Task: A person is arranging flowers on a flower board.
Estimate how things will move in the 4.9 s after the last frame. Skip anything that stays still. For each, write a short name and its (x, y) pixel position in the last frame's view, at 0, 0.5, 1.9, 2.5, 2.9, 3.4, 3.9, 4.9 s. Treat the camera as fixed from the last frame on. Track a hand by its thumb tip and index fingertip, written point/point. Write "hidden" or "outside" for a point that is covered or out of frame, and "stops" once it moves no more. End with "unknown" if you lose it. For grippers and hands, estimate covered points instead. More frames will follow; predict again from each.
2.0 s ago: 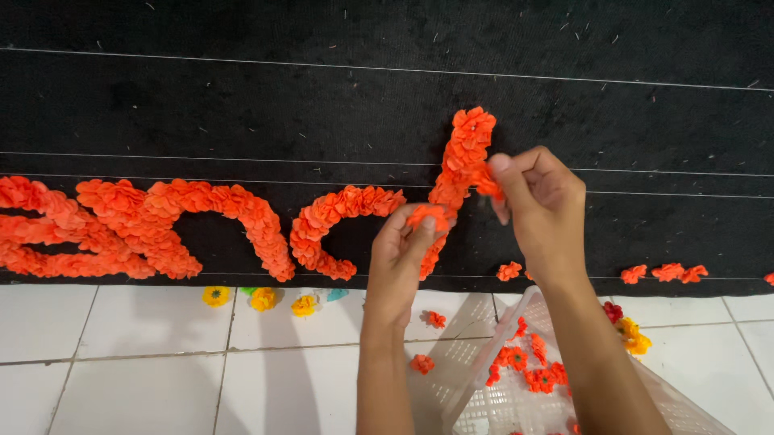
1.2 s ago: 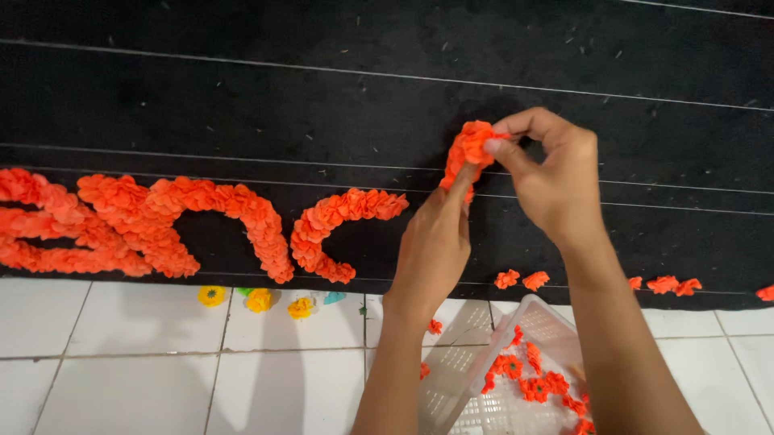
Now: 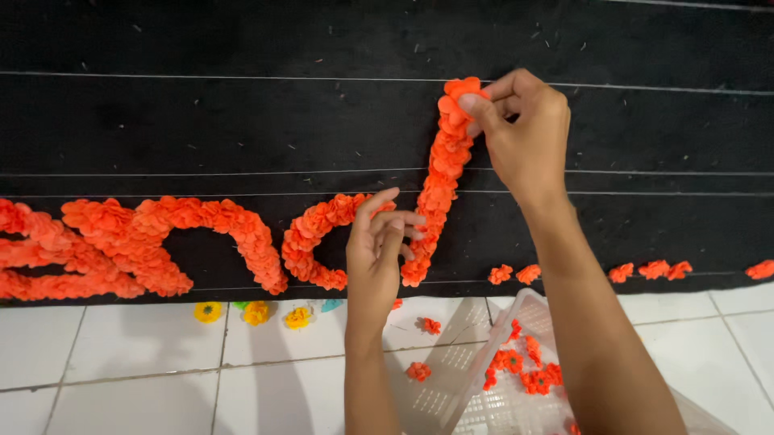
orange fabric flower: (463, 101) hidden hidden hidden hidden hidden hidden (459, 117)
handful of orange flowers: hidden hidden (563, 387) (399, 369) (360, 289) (346, 289) (336, 283) (359, 292)
orange fabric flower: hidden hidden (578, 388) (459, 337) (398, 229) (385, 229) (384, 204) (382, 207)
left hand: (398, 226)/(401, 200) (478, 286)/(485, 294) (579, 415)/(575, 382) (406, 381)/(410, 360) (365, 292)/(363, 278) (350, 290)/(346, 277) (341, 287)/(331, 276) (356, 289)/(365, 281)
right hand: (466, 103)/(481, 115) (478, 172)/(509, 202) (562, 404)/(563, 405) (464, 336)/(453, 339) (396, 239)/(396, 229) (385, 228)/(385, 223) (383, 210)/(388, 223) (399, 255)/(401, 251)

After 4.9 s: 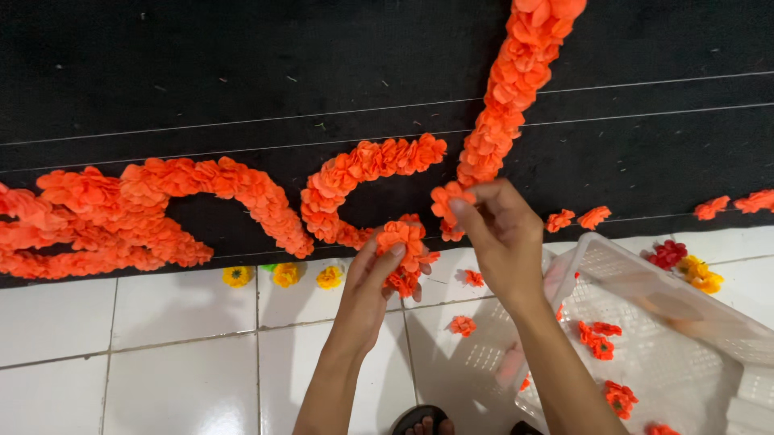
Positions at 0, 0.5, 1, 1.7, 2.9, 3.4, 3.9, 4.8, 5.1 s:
handful of orange flowers: (405, 254) (406, 252) (402, 251) (418, 246) (420, 285) (411, 294) (363, 313) (378, 307) (374, 319)
orange fabric flower: (452, 199) (445, 152) (446, 153) hidden hidden hidden hidden hidden hidden
orange fabric flower: hidden hidden (430, 251) (456, 156) (452, 150) hidden hidden hidden hidden
orange fabric flower: hidden hidden hidden hidden hidden hidden (396, 262) (388, 286) (392, 284)
left hand: (402, 251)/(410, 239) (403, 256)/(412, 240) (415, 251)/(412, 248) (428, 269)/(441, 263) (422, 281)/(435, 260) (424, 300)/(408, 262) (362, 304)/(370, 286) (380, 293)/(374, 272) (380, 295)/(386, 285)
right hand: (453, 209)/(455, 204) (444, 159)/(445, 160) (438, 243)/(437, 242) (452, 160)/(459, 167) (466, 167)/(478, 183) (440, 232)/(457, 259) (400, 274)/(403, 263) (391, 286)/(392, 289) (395, 294)/(397, 289)

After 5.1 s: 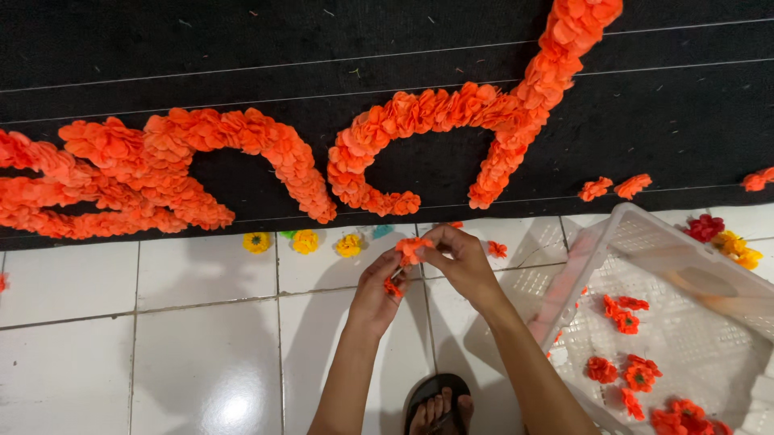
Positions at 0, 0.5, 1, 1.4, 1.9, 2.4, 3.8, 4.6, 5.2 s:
orange fabric flower: (414, 250) (416, 238) (415, 198) (420, 203) (420, 203) hidden hidden hidden hidden
orange fabric flower: hidden (377, 236) (391, 237) (428, 224) (428, 214) (433, 201) hidden hidden hidden
orange fabric flower: hidden (375, 276) (383, 285) (395, 278) (402, 255) (446, 232) (444, 201) stops
orange fabric flower: (496, 249) (496, 249) (496, 249) (496, 249) (496, 249) (496, 249) hidden (479, 226) (462, 243)
orange fabric flower: (455, 225) (455, 225) (455, 225) (455, 225) (455, 225) (455, 225) (455, 225) (437, 232) (436, 240)
left hand: (400, 261)/(406, 251) (381, 244)/(378, 240) (391, 250)/(390, 246) (386, 251)/(400, 247) (400, 263)/(386, 237) (433, 269)/(414, 239) (424, 247)/(427, 238) (454, 235)/(438, 229) (456, 240)/(454, 239)
right hand: (417, 259)/(419, 254) (423, 246)/(423, 242) (420, 203)/(424, 203) (429, 239)/(435, 238) (432, 219)/(433, 217) (437, 244)/(443, 245) (485, 226)/(490, 232) (483, 239)/(476, 228) (470, 236)/(466, 224)

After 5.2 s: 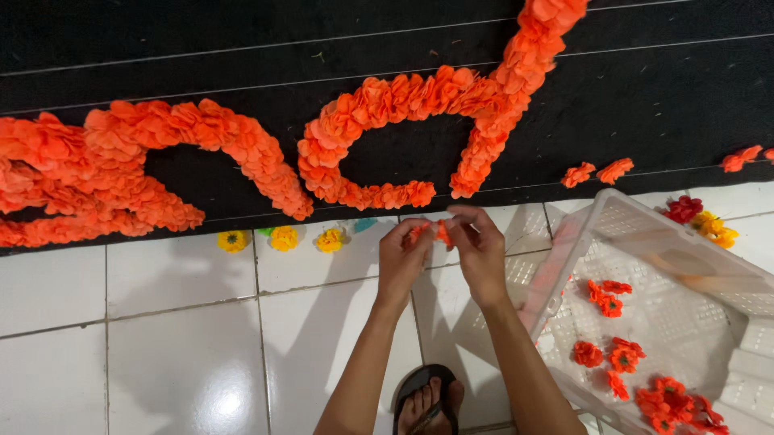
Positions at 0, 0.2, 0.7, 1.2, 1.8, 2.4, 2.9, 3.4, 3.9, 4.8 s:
orange fabric flower: (444, 234) (432, 237) (436, 211) (435, 191) (430, 191) hidden hidden hidden hidden hidden
orange fabric flower: (416, 233) (407, 230) (401, 233) (408, 235) (415, 236) (427, 234) (433, 224) (455, 192) (456, 180) hidden
left hand: (438, 231)/(436, 231) (427, 229)/(426, 226) (406, 234)/(404, 223) (413, 238)/(409, 227) (419, 245)/(412, 223) (420, 250)/(405, 214) (424, 236)/(426, 225) (415, 242)/(423, 232) (419, 243)/(427, 235) (505, 328)/(522, 304)
right hand: (452, 227)/(447, 215) (440, 231)/(434, 231) (437, 222)/(442, 216) (431, 193)/(434, 196) (443, 212)/(446, 210) (436, 235)/(437, 223) (433, 238)/(434, 228) (462, 201)/(465, 200) (456, 183)/(462, 186) (653, 321)/(670, 307)

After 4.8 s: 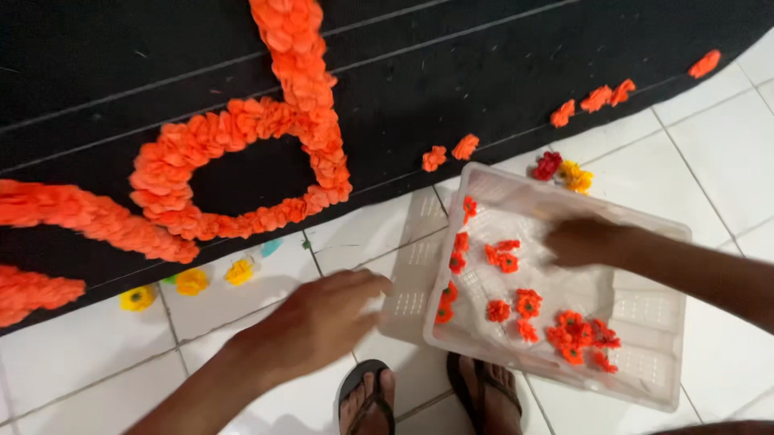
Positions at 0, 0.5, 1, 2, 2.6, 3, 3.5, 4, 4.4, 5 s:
handful of orange flowers: hidden hidden hidden (450, 260) (280, 261) (301, 252) (306, 256) (335, 246) (321, 253) (302, 257)
orange fabric flower: hidden hidden hidden (514, 198) (323, 212) (323, 190) (318, 192) hidden hidden hidden
orange fabric flower: hidden hidden hidden hidden hidden hidden (317, 233) (317, 194) (321, 184) (322, 186)
left hand: (378, 321)/(391, 295) (506, 322)/(473, 269) (524, 343)/(498, 280) (475, 277)/(473, 253) (293, 262)/(286, 252) (309, 250)/(305, 239) (324, 253)/(320, 237) (353, 257)/(324, 215) (335, 267)/(321, 238) (325, 260)/(309, 243)

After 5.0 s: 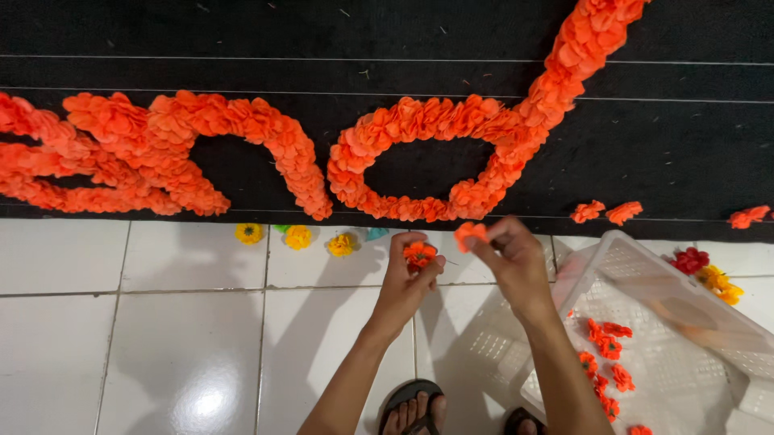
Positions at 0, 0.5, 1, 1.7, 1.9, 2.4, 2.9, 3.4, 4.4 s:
handful of orange flowers: (420, 256) (442, 251) (441, 258) (439, 246) (446, 235) hidden hidden hidden hidden
orange fabric flower: (470, 236) (467, 201) (468, 187) (466, 190) (466, 190) hidden hidden hidden hidden
orange fabric flower: hidden hidden hidden (460, 248) (503, 229) (467, 187) (473, 183) hidden hidden
orange fabric flower: hidden hidden hidden hidden hidden hidden (464, 232) (475, 190) (486, 171)
left hand: (443, 268)/(429, 246) (432, 254)/(436, 244) (433, 255)/(443, 254) (444, 241)/(446, 240) (446, 239)/(457, 210) (439, 251)/(469, 199) (455, 243)/(442, 190) (463, 236)/(473, 203) (481, 230)/(495, 194)
right hand: (468, 247)/(481, 246) (476, 212)/(472, 210) (471, 186)/(484, 196) (470, 255)/(473, 252) (505, 234)/(510, 227) (474, 195)/(482, 191) (453, 239)/(466, 229) (482, 190)/(482, 187) (687, 379)/(704, 369)

